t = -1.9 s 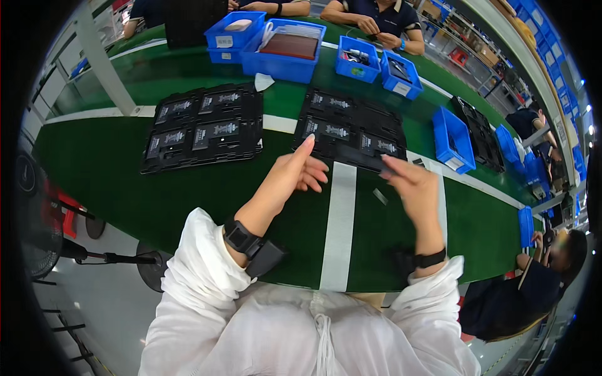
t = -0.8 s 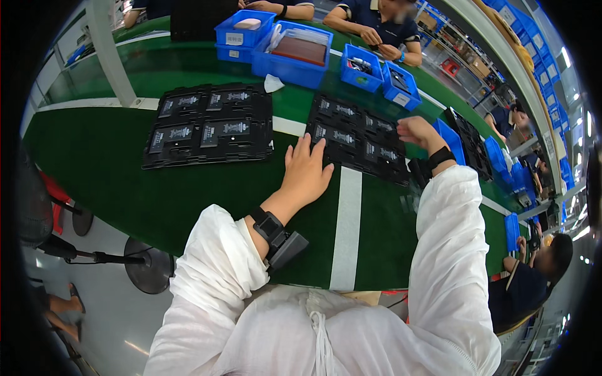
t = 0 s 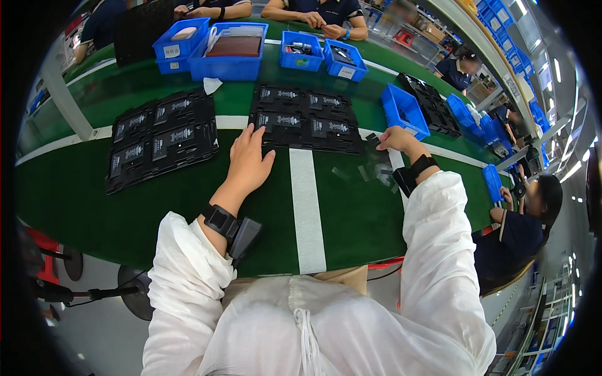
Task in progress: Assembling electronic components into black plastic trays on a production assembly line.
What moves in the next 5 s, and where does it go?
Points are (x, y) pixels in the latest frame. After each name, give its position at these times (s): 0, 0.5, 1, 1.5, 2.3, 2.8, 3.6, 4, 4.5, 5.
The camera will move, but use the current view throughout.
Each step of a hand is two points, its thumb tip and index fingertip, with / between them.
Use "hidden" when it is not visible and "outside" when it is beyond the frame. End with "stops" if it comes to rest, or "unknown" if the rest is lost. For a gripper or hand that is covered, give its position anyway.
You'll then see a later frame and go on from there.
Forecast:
black phone battery: (326, 102) (326, 102) (326, 102) (326, 102) (326, 102) (326, 102) (340, 84) (332, 79) (326, 86) (320, 105)
black plastic battery tray: (305, 118) (305, 118) (305, 118) (305, 118) (305, 116) (308, 116) (313, 109) (301, 104) (298, 111) (299, 121)
clear plastic sheet with black stickers: (374, 145) (398, 121) (410, 123) hidden hidden hidden hidden hidden hidden hidden
right hand: (379, 149)/(385, 141) (403, 116)/(409, 118) (419, 117)/(419, 115) (419, 123)/(418, 121) (351, 147)/(357, 134) (362, 139)/(366, 128) (368, 147)/(368, 127) (358, 149)/(363, 124) (355, 149)/(359, 125) (356, 143)/(351, 132)

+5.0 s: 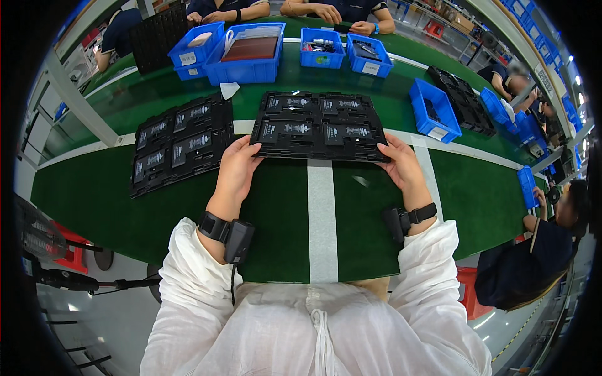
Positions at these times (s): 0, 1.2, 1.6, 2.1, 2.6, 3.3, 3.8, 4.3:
black plastic battery tray: (180, 142) (179, 141) (174, 154) (187, 163) (311, 118) (322, 128) stops
left hand: (256, 143)/(260, 134) (134, 176)/(136, 186) (133, 194)/(133, 189) (139, 219)/(129, 197) (258, 138)/(253, 123) (278, 169)/(269, 136) (269, 145)/(253, 115) (144, 169)/(133, 177)
right hand: (381, 145)/(376, 133) (377, 145)/(384, 133) (375, 146)/(381, 134) (377, 149)/(382, 137) (368, 140)/(378, 124) stops

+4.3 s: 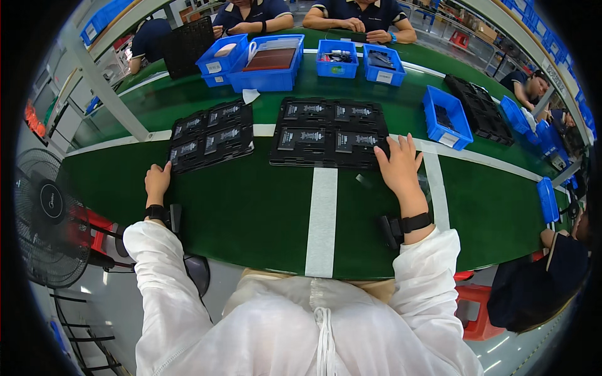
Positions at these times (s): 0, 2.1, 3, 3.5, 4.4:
black plastic battery tray: (210, 133) (175, 190) (330, 130) (328, 131) (329, 125)
left hand: (169, 163)/(159, 169) (134, 239)/(134, 223) (280, 138)/(272, 126) (276, 136)/(270, 129) (282, 151)/(275, 126)
right hand: (377, 150)/(390, 139) (389, 143)/(392, 135) (384, 150)/(393, 137) (383, 153)/(392, 142) (397, 144)/(400, 155)

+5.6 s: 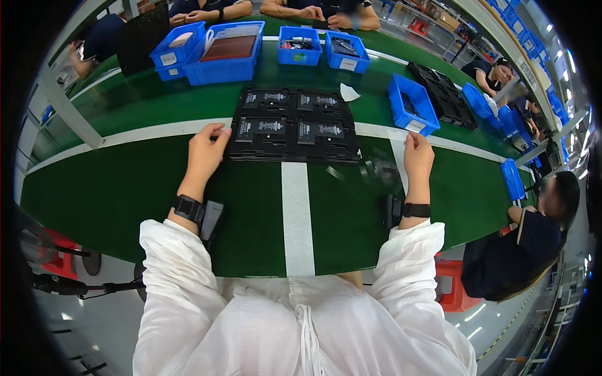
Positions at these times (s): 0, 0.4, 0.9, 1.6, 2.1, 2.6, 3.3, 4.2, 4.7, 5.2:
left hand: (228, 132)/(223, 125) (248, 152)/(239, 127) (251, 154)/(237, 123) (252, 157)/(239, 126) (256, 155)/(243, 126) (254, 155)/(243, 128) (251, 154)/(241, 128) stops
right hand: (403, 136)/(404, 133) (362, 160)/(359, 143) (336, 170)/(364, 130) (380, 160)/(395, 140) (373, 161)/(372, 150) (407, 148)/(398, 141) (378, 156)/(376, 147) (422, 157)/(413, 143) (404, 169)/(410, 163) (402, 170)/(406, 168)

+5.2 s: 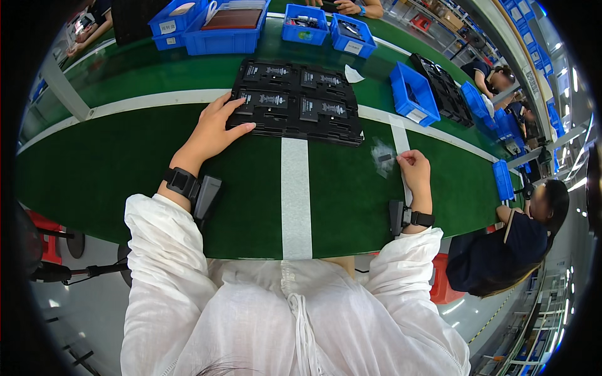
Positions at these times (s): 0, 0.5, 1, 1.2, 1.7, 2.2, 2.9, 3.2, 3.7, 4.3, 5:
pile of clear film scraps: (384, 157) (384, 157) (384, 157) (382, 158) (378, 157) (375, 133) (376, 143) (377, 149) (375, 142) (379, 146) (379, 146)
left hand: (247, 125)/(241, 98) (246, 124)/(240, 98) (247, 125)/(241, 98) (246, 124)/(241, 98) (248, 125)/(242, 99) (248, 125)/(241, 99) (226, 94)/(229, 92) stops
right hand: (399, 157)/(403, 156) (408, 145)/(408, 140) (398, 146)/(396, 141) (396, 147)/(394, 143) (368, 164)/(377, 132) (368, 133)/(373, 126) (365, 142)/(361, 129) (378, 139)/(371, 128) (366, 142)/(366, 127) (389, 131)/(386, 125) (397, 125)/(387, 119)

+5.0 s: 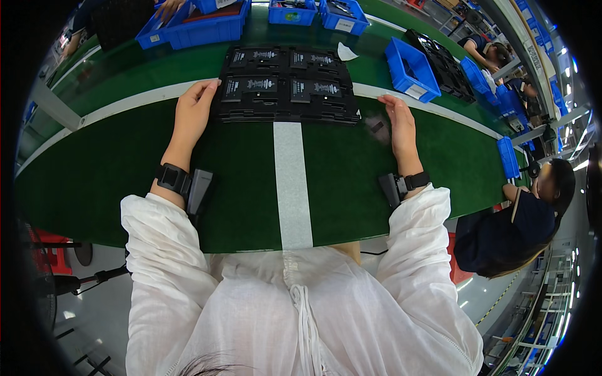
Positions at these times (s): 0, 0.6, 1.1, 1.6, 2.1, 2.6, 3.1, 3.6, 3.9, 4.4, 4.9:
pile of clear film scraps: (378, 127) (377, 127) (363, 117) (370, 120) (377, 124) (385, 127) stops
left hand: (214, 83)/(218, 83) (204, 78)/(215, 77) (214, 87)/(220, 81) (231, 98)/(220, 81) (240, 97)/(222, 72) (241, 104)/(229, 80) (237, 109)/(229, 83) (227, 108)/(221, 80) (223, 106)/(217, 78) stops
right hand: (396, 102)/(386, 96) (377, 114)/(377, 99) (367, 87)/(364, 79) (357, 99)/(360, 83) (349, 103)/(353, 87) (354, 111)/(354, 90) (349, 112)/(348, 91) (346, 110)/(346, 89) (349, 109)/(351, 88) (349, 109)/(351, 88) (349, 111)/(349, 96)

